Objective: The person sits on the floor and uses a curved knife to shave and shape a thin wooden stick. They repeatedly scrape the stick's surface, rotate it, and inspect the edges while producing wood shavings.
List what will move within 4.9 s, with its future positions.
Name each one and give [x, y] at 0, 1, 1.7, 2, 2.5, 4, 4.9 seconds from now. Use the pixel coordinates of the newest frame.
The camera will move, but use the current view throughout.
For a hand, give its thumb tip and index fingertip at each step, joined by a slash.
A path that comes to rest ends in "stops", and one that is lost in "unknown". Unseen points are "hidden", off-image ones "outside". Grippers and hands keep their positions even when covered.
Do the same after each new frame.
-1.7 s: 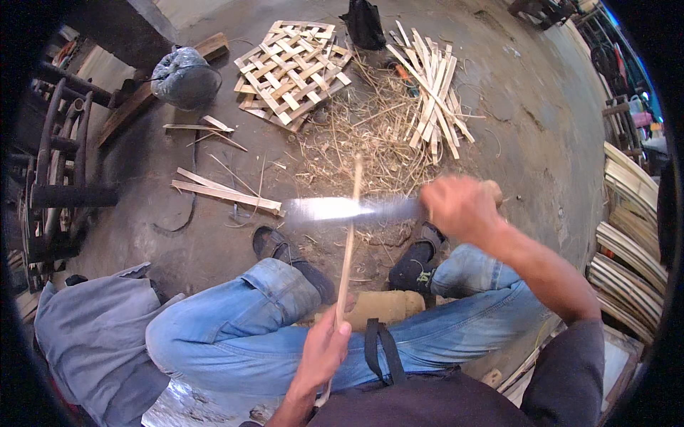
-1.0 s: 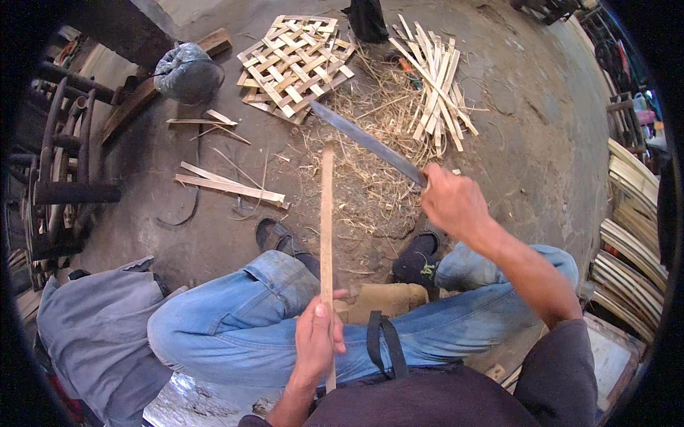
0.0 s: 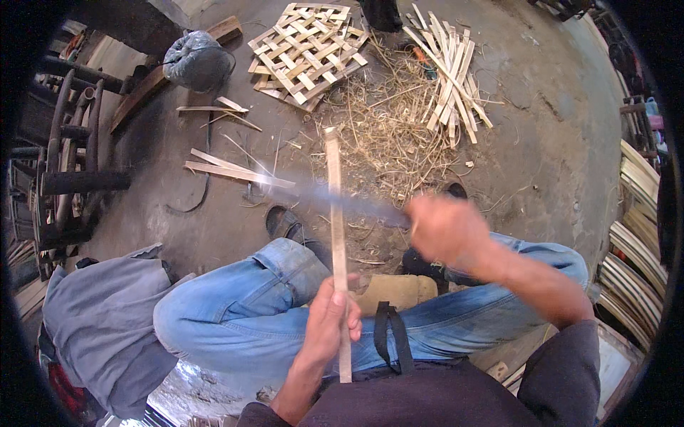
curved knife with wooden handle: [369, 208] [375, 203] [431, 157] [370, 222] [369, 211] [390, 236] [389, 254]
thin flat wooden stick: [339, 254] [284, 207] [294, 206] [299, 221] [345, 229] [377, 215] [378, 196]
left hand: [337, 288]/[359, 284] [301, 214]/[309, 205] [252, 198]/[245, 186] [231, 263]/[238, 235] [285, 318]/[297, 284] [364, 300]/[375, 306] [367, 290]/[376, 295]
right hand: [420, 218]/[420, 215] [378, 266]/[385, 250] [419, 199]/[428, 193] [371, 254]/[379, 246] [338, 240]/[348, 232] [424, 242]/[429, 235] [432, 257]/[432, 251]

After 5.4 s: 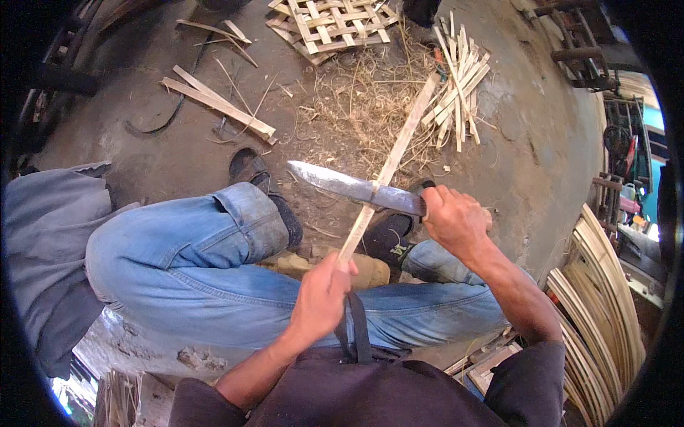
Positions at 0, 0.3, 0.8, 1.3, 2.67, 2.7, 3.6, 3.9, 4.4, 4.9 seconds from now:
curved knife with wooden handle: [390, 199] [400, 179] [427, 147] [428, 132] [383, 203] [373, 238] [439, 130] [440, 107] [379, 190] [356, 265]
thin flat wooden stick: [386, 176] [377, 185] [371, 204] [383, 187] [383, 227] [376, 222] [388, 190] [387, 183] [352, 197] [354, 196]
left hand: [343, 265]/[348, 274] [337, 272]/[339, 283] [318, 314]/[323, 325] [320, 296]/[323, 317] [351, 294]/[341, 323] [351, 295]/[341, 323] [350, 256]/[366, 264] [328, 287]/[345, 296] [340, 260]/[348, 259] [338, 265]/[345, 268]
right hand: [424, 219]/[426, 217] [431, 204]/[435, 201] [456, 179]/[456, 176] [453, 169]/[456, 160] [434, 207]/[435, 206] [421, 222]/[421, 223] [404, 147]/[407, 148] [407, 125]/[411, 127] [393, 219]/[404, 209] [392, 269]/[394, 259]

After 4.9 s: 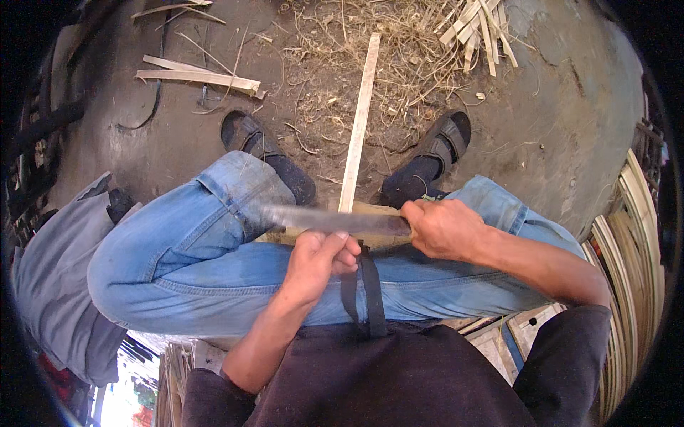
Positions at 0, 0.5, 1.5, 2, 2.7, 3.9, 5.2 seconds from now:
curved knife with wooden handle: [372, 224] [383, 176] [377, 220] [375, 215] [462, 74] [454, 57] [384, 145]
thin flat wooden stick: [356, 144] [354, 149] [371, 166] [367, 182] [356, 162] [387, 154] [359, 176]
left hand: [343, 232]/[355, 233] [333, 235]/[347, 236] [352, 264]/[356, 277] [335, 299]/[337, 314] [330, 252]/[347, 257] [356, 239]/[380, 236] [357, 222]/[356, 243]
right hand: [415, 227]/[417, 214] [417, 191]/[421, 181] [427, 217]/[428, 206] [430, 211]/[433, 205] [458, 97]/[464, 83] [389, 120]/[409, 95] [436, 166]/[440, 157]

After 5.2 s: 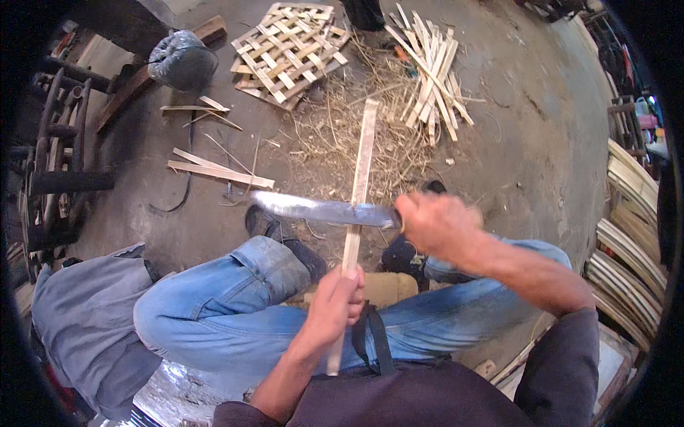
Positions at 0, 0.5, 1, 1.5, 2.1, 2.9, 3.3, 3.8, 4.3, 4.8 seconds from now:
curved knife with wooden handle: [369, 215] [377, 203] [389, 168] [466, 80] [392, 168] [417, 153] [420, 146] [466, 111] [410, 153] [429, 58]
thin flat wooden stick: [353, 237] [347, 244] [350, 256] [350, 271] [341, 266] [357, 272] [365, 264] [342, 263] [371, 244] [381, 173]
left hand: [355, 270]/[357, 287] [351, 285]/[354, 301] [352, 300]/[353, 317] [343, 315]/[345, 333] [337, 310]/[339, 330] [345, 313]/[340, 335] [359, 304]/[355, 322] [342, 309]/[340, 328] [360, 286]/[370, 299] [338, 308]/[355, 303]
right hand: [408, 222]/[410, 214] [420, 221]/[423, 215] [428, 184]/[428, 180] [473, 117]/[476, 120] [429, 192]/[433, 189] [447, 169]/[450, 168] [437, 185]/[439, 181] [469, 137]/[473, 131] [385, 180]/[388, 177] [391, 82]/[389, 83]

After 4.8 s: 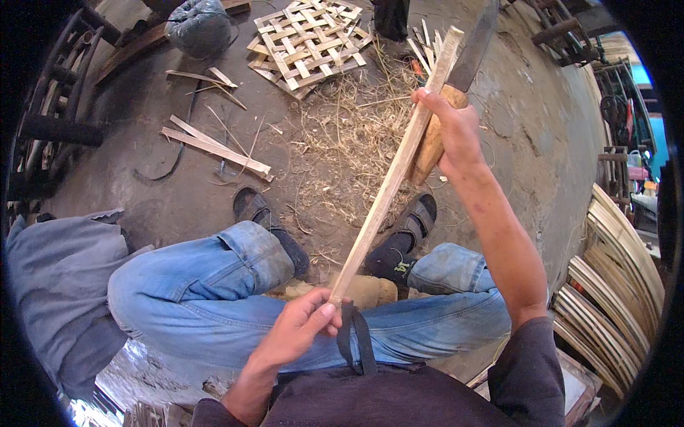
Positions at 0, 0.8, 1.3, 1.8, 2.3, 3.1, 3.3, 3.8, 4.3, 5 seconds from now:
curved knife with wooden handle: [460, 80] [373, 208] [367, 219] [371, 191] [340, 227] [313, 218] [315, 208] [307, 275] [396, 175] [338, 256]
thin flat wooden stick: [395, 176] [339, 222] [340, 221] [330, 215] [312, 209] [308, 200] [305, 200] [318, 197] [349, 221] [332, 199]
left hand: [330, 305]/[344, 301] [339, 285]/[349, 289] [338, 287]/[347, 293] [319, 278]/[315, 267] [291, 269]/[278, 261] [272, 260]/[269, 261] [272, 259]/[271, 251] [270, 262]/[275, 263] [297, 287]/[305, 290] [306, 279]/[310, 277]
right hand: [420, 93]/[416, 93] [392, 226]/[400, 217] [393, 225]/[395, 219] [385, 214]/[391, 203] [345, 261]/[357, 244] [344, 244]/[347, 228] [345, 235]/[347, 225] [348, 282]/[351, 268] [368, 191]/[372, 188] [375, 278]/[381, 266]

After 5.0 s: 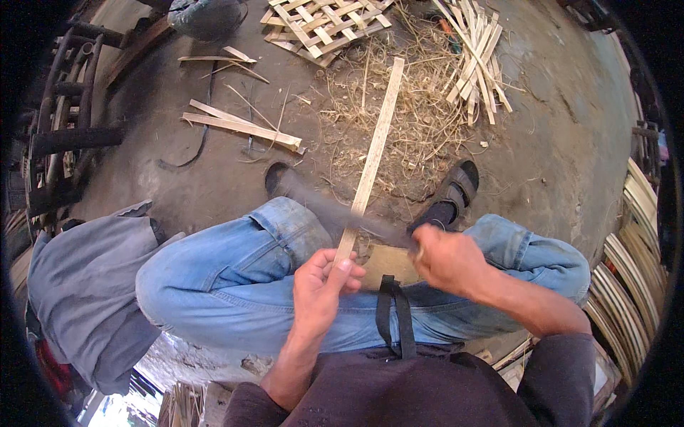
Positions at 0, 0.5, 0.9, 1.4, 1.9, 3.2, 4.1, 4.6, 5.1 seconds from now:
curved knife with wooden handle: [379, 230] [414, 149] [467, 109] [431, 110] [387, 203] [388, 252] [521, 72] [447, 143] [452, 117]
thin flat wooden stick: [371, 169] [377, 179] [391, 180] [396, 155] [381, 158] [383, 156] [402, 199] [391, 189] [404, 220]
left hand: [346, 258]/[350, 254] [341, 291]/[345, 286] [346, 299]/[351, 292] [344, 266]/[357, 261] [333, 267]/[356, 278] [349, 277]/[361, 298] [347, 323]/[350, 346] [356, 297]/[356, 321] [371, 314]/[380, 328]
right hand: [418, 253]/[425, 240] [443, 177]/[444, 166] [443, 124]/[444, 131] [407, 142]/[416, 136] [442, 198]/[442, 194] [441, 234]/[443, 226] [501, 117]/[504, 115] [463, 198]/[467, 190] [423, 146]/[428, 137]

